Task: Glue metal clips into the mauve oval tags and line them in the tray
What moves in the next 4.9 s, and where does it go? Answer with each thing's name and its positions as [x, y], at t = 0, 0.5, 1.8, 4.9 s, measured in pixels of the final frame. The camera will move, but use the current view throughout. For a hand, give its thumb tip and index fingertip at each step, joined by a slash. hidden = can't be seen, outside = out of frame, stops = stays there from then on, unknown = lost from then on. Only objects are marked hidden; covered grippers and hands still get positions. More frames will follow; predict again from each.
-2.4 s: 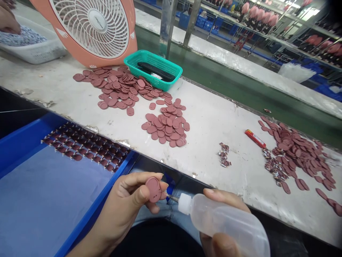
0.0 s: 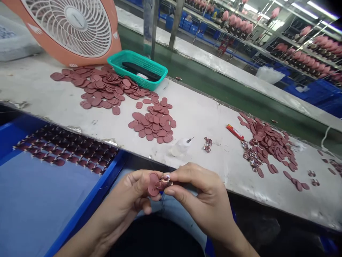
mauve oval tag: [154, 184] [150, 185] [143, 188] [53, 173]
small metal clip: [165, 180] [159, 186] [150, 188] [62, 171]
left hand: [153, 173]/[163, 184] [154, 172]/[161, 186] [152, 176]/[154, 186] [64, 170]/[58, 170]
right hand: [164, 189]/[164, 181] [159, 191]/[157, 186] [151, 206]/[147, 178] unknown

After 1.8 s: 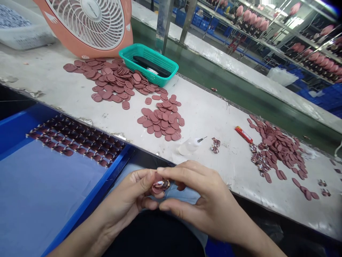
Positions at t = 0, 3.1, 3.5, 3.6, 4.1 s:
mauve oval tag: [157, 184] [63, 161] [66, 159] [68, 159] [76, 153]
small metal clip: [162, 185] [71, 160] hidden hidden hidden
left hand: [163, 173]/[164, 183] [72, 159]/[67, 159] [64, 146]/[68, 142] [82, 144]/[81, 137] [150, 154]/[154, 147]

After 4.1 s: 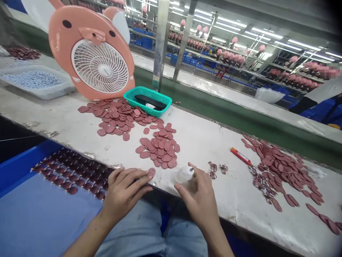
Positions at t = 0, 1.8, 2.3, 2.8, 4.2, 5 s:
translucent glue bottle: [184, 175] hidden [208, 242] [204, 238] [188, 166] [187, 168]
mauve oval tag: [151, 173] [149, 210] [148, 210] [148, 210] hidden [155, 211]
left hand: [148, 185]/[151, 178] [148, 209]/[153, 196] stops

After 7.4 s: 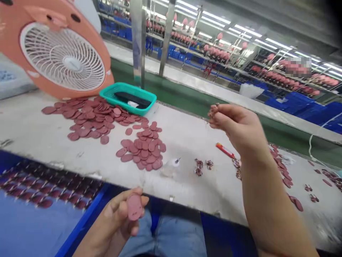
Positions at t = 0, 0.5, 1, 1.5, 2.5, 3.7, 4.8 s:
mauve oval tag: hidden [138, 250] [141, 252] [141, 249] [145, 235] [145, 247] [139, 242]
small metal clip: [213, 112] [148, 245] [148, 254] [147, 256] [152, 236] outside outside
right hand: [209, 113]/[206, 111] outside/[141, 251] outside outside [154, 246]/[149, 239] outside outside

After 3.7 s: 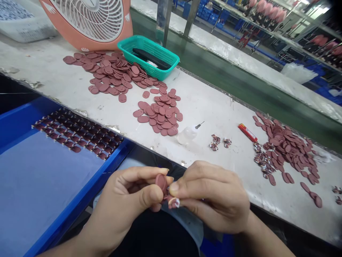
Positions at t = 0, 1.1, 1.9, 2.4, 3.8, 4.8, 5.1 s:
mauve oval tag: [161, 186] [153, 180] [155, 174] [149, 178] [66, 157] [73, 157] [72, 155]
small metal clip: [173, 202] [163, 198] [160, 177] [154, 172] [73, 155] [79, 155] hidden
left hand: [166, 187]/[164, 175] [161, 182]/[160, 170] [159, 166]/[163, 166] [153, 168]/[153, 170] [77, 153]/[78, 156] [81, 151]/[77, 154] unknown
right hand: [178, 201]/[172, 198] [170, 196]/[161, 192] [164, 186]/[157, 178] [159, 180]/[153, 170] [118, 175]/[110, 174] [164, 161]/[155, 154] [186, 148]/[206, 136]

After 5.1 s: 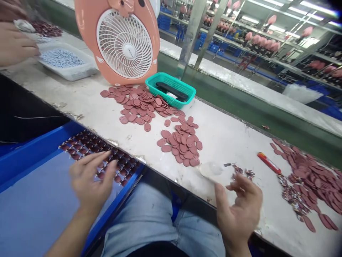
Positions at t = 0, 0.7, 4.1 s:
translucent glue bottle: [211, 169] [207, 189] outside
mauve oval tag: [97, 178] [108, 176] [108, 176]
mauve oval tag: hidden [180, 195] [179, 214]
right hand: [215, 184]/[238, 173] [191, 197]/[197, 180] outside/[235, 223]

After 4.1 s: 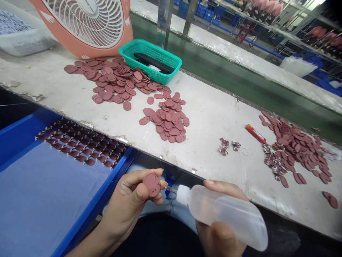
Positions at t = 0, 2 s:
translucent glue bottle: [224, 213] [206, 146]
mauve oval tag: [152, 185] [174, 184]
left hand: [151, 186]/[161, 172] [179, 179]/[175, 172]
right hand: [218, 231]/[208, 186] [241, 171]/[225, 163]

